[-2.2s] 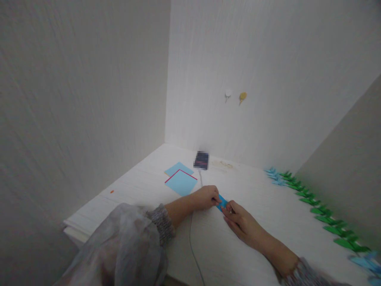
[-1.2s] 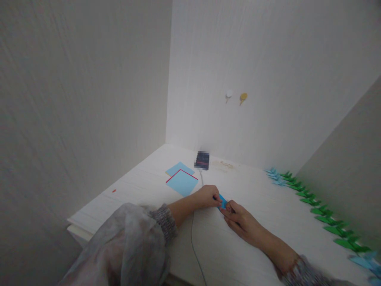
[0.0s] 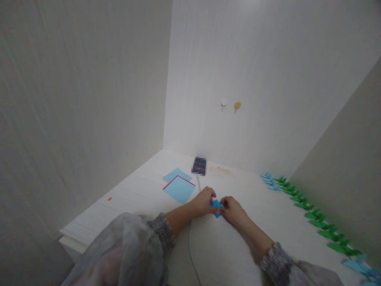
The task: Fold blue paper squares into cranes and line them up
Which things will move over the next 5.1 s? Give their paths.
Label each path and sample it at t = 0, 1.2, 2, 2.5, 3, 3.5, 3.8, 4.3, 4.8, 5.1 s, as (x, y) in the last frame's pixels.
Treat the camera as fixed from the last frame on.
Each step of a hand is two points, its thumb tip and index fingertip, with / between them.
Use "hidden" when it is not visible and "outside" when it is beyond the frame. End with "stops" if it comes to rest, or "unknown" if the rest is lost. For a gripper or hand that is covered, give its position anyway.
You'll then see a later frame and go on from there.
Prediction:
left hand: (219, 215)/(217, 197) (218, 198)/(218, 195) (221, 201)/(219, 199) (219, 204)/(216, 192) (219, 205)/(216, 192) (218, 201)/(214, 189) (218, 199)/(212, 187) (219, 200)/(213, 189) (220, 202)/(218, 193) (217, 194)/(216, 197)
right hand: (219, 208)/(221, 205) (224, 200)/(223, 197) (227, 201)/(224, 199) (221, 201)/(221, 207) (220, 202)/(220, 208) (219, 201)/(220, 207) (223, 199)/(222, 204) (222, 201)/(221, 205) (223, 198)/(222, 203) (220, 201)/(219, 203)

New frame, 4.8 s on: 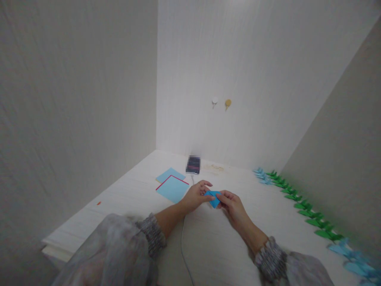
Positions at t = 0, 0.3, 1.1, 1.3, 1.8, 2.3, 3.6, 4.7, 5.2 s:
folded bright blue origami paper: (214, 199) (212, 201) (212, 199) (211, 203) (214, 202) (213, 200) (217, 210) (215, 201) (215, 199)
left hand: (215, 198)/(213, 189) (212, 190)/(211, 194) (211, 190)/(212, 189) (212, 190)/(213, 194) (211, 198)/(215, 194) (208, 197)/(214, 192) (218, 203)/(219, 204) (220, 215)/(220, 196) (214, 204)/(217, 194)
right hand: (218, 194)/(217, 199) (215, 197)/(214, 200) (217, 197)/(215, 192) (215, 201)/(215, 198) (219, 199)/(220, 201) (220, 206)/(214, 202) (220, 209)/(219, 213) (218, 203)/(214, 198) (219, 197)/(217, 196)

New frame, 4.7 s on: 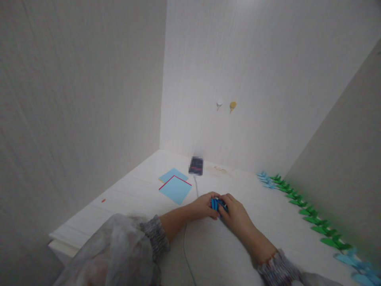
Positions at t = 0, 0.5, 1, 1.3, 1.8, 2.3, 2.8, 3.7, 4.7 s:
left hand: (221, 218)/(222, 199) (216, 207)/(220, 197) (214, 203)/(216, 194) (215, 200)/(216, 197) (218, 199)/(217, 195) (220, 201)/(218, 194) (215, 201)/(216, 193) (215, 197)/(216, 195) (215, 195)/(217, 194)
right hand: (221, 206)/(216, 201) (222, 201)/(219, 199) (222, 201)/(216, 196) (223, 202)/(216, 197) (224, 201)/(216, 195) (225, 200)/(219, 196) (221, 199)/(217, 193) (220, 199)/(216, 195) (222, 198)/(220, 196)

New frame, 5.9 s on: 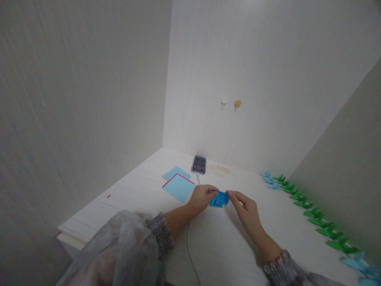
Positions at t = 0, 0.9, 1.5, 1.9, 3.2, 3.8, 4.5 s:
left hand: (217, 193)/(219, 191) (217, 194)/(219, 191) (217, 194)/(218, 192) (217, 195)/(219, 193) (221, 199)/(224, 198) (220, 198)/(220, 192) (216, 195)/(217, 190)
right hand: (231, 194)/(226, 193) (230, 197)/(226, 198) (228, 198)/(226, 192) (227, 199)/(224, 196) (226, 199)/(223, 197) (225, 199)/(223, 199) (220, 203)/(217, 194)

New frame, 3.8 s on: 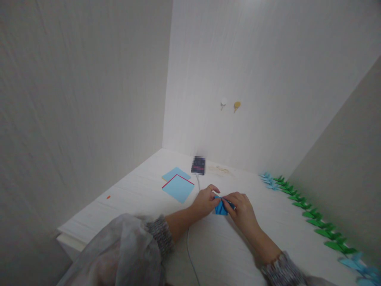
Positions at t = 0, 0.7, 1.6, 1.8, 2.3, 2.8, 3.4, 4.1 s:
folded bright blue origami paper: (221, 207) (218, 203) (218, 197) (218, 197) (220, 193) stops
left hand: (219, 200)/(219, 194) (216, 196)/(217, 191) (217, 194)/(215, 191) (220, 198)/(216, 191) (221, 196)/(218, 190) (219, 194)/(219, 191) (226, 206)/(222, 188) (223, 196)/(220, 184)
right hand: (224, 201)/(222, 200) (220, 204)/(216, 196) (224, 203)/(217, 194) (224, 203)/(217, 194) (225, 203)/(222, 191) stops

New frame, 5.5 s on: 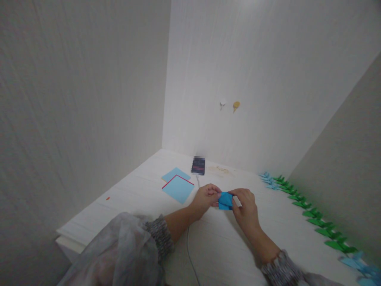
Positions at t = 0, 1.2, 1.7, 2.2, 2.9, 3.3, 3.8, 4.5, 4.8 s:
folded bright blue origami paper: (225, 201) (223, 197) (225, 197) (223, 193) stops

